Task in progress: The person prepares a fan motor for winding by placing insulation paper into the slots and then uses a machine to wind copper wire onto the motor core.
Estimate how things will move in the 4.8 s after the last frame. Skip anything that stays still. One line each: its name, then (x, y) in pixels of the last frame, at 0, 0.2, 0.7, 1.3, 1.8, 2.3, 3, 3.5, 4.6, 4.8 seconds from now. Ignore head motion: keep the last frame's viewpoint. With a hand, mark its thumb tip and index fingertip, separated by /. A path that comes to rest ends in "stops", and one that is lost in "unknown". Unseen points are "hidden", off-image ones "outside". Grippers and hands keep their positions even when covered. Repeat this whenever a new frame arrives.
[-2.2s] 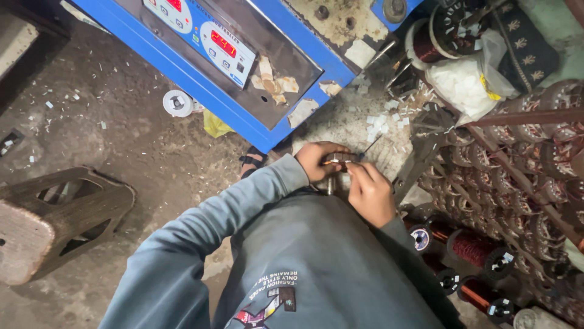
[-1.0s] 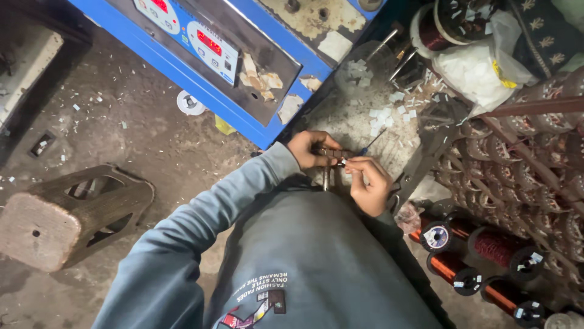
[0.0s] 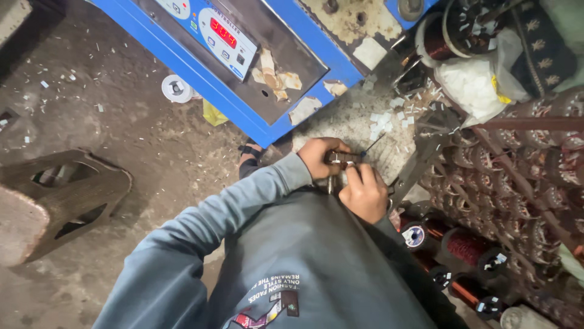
copper-wound fan motor stator with shaft: (340, 160) (342, 156) (346, 151) (344, 157) (342, 157) (335, 163) (341, 182) (338, 183) stops
left hand: (339, 168)/(349, 152) (341, 162)/(349, 146) (349, 155)/(360, 140) (339, 159)/(352, 142) (338, 158)/(351, 143) (339, 174)/(342, 153) (343, 188)/(342, 173) (340, 193)/(340, 175) (340, 181)/(343, 174) (343, 179)/(350, 173)
right hand: (352, 182)/(348, 167) (352, 172)/(350, 159) (348, 168)/(352, 154) (364, 162)/(359, 158) (358, 171)/(354, 160) (356, 170)/(355, 158) (342, 187)/(352, 171) (339, 195)/(352, 173) (344, 195)/(350, 176) (345, 194)/(352, 176)

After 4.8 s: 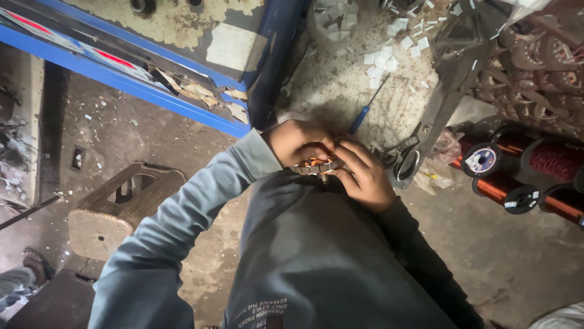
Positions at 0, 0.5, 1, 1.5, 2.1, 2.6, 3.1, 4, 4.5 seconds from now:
copper-wound fan motor stator with shaft: (317, 166) (321, 167) (326, 165) (330, 156) outside outside (335, 322) (340, 269) (341, 273)
left hand: (321, 158)/(328, 148) (318, 157)/(323, 148) (319, 167)/(316, 147) (323, 165)/(326, 143) outside outside outside/(325, 300) (342, 284)/(333, 254) (343, 279)/(331, 249)
right hand: (336, 168)/(336, 146) (337, 169)/(336, 146) (337, 168)/(335, 146) (346, 160)/(345, 137) outside outside/(393, 281) outside (422, 290)/(436, 296) (404, 281)/(414, 277)

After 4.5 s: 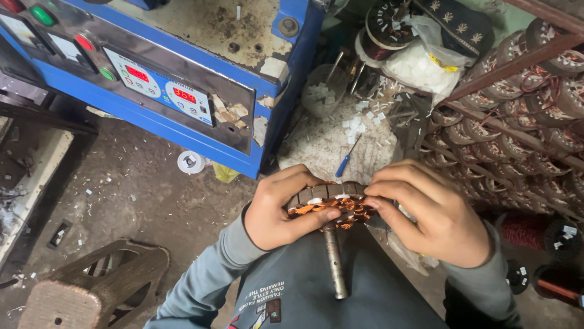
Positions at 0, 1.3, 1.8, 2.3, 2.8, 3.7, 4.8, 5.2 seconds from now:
copper-wound fan motor stator with shaft: (330, 205) (351, 229) (343, 216) (342, 215) (334, 211) (326, 210) (325, 209) (318, 208)
left hand: (332, 216)/(323, 194) (342, 245)/(348, 207) (339, 246)/(341, 204) (341, 189)/(337, 188) (334, 184)/(332, 184) (324, 181)/(331, 187) (312, 184)/(326, 180) (309, 185)/(310, 184)
right hand: (372, 205)/(375, 188) (401, 183)/(398, 168) (376, 183)/(373, 182) (364, 185)/(364, 163) (365, 220)/(374, 216) (382, 180)/(353, 178) (372, 177)/(350, 178) (359, 174)/(339, 176)

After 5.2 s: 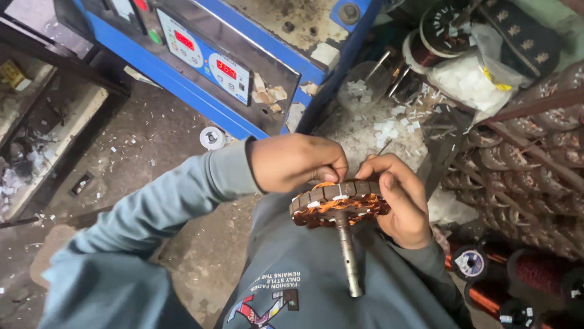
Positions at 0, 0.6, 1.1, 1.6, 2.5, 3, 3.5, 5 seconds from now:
copper-wound fan motor stator with shaft: (339, 203) (334, 202) (338, 195) (332, 174) (324, 206) (319, 204) (317, 211) (330, 224)
left hand: (336, 178)/(337, 178) (326, 169)/(327, 160) (326, 179)/(337, 180) (296, 174)/(305, 171) (296, 180)/(311, 180) (300, 173)/(304, 179) (289, 209)/(296, 197) (303, 199)/(309, 195)
right hand: (390, 176)/(366, 174) (382, 174)/(359, 173) (385, 164)/(363, 161) (347, 130)/(335, 133) (371, 201)/(352, 170) (363, 194)/(347, 165) (357, 188)/(341, 171) (373, 208)/(356, 186)

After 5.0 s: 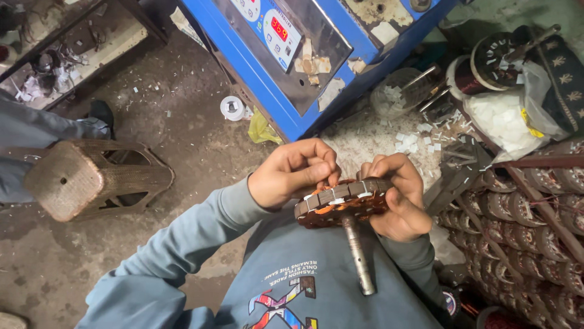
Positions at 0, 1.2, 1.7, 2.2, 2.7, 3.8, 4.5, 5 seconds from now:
copper-wound fan motor stator with shaft: (344, 202) (356, 228) (348, 226) (335, 225) (337, 221) (343, 209) stops
left hand: (326, 168)/(332, 168) (331, 231)/(338, 209) (325, 227)/(334, 204) (345, 208)/(353, 186) (397, 193)/(402, 178) (318, 132)/(313, 125) (284, 139)/(292, 104) (333, 196)/(367, 180)
right hand: (395, 196)/(381, 173) (425, 205)/(387, 197) (414, 201)/(381, 194) (406, 184)/(375, 185) (422, 172)/(381, 180) (432, 160)/(376, 180) (434, 160)/(382, 176) (431, 159)/(384, 175)

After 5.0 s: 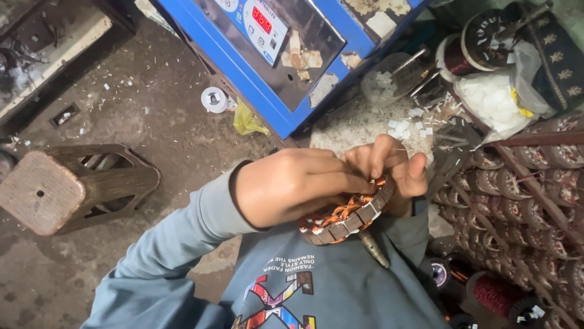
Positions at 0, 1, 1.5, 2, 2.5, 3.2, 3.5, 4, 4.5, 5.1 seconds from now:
copper-wound fan motor stator with shaft: (348, 213) (345, 209) (346, 208) (347, 206) (348, 207) (295, 185) (267, 197) (267, 191) (263, 182) (267, 165)
left hand: (334, 206)/(369, 188) (334, 201)/(338, 193) (336, 192)/(330, 208) (317, 196)/(348, 189) (313, 206)/(343, 193) (270, 208)/(275, 190) (247, 208)/(254, 209) (243, 239)/(237, 226) (242, 237)/(236, 224) (237, 183)/(255, 188)
right hand: (430, 156)/(381, 173) (422, 159)/(376, 172) (419, 159)/(377, 172) (417, 158)/(376, 169) (414, 160)/(378, 167) (320, 113)/(302, 129) (266, 125)/(256, 143) (245, 107)/(250, 131) (234, 94)/(244, 117) (241, 91)/(239, 113)

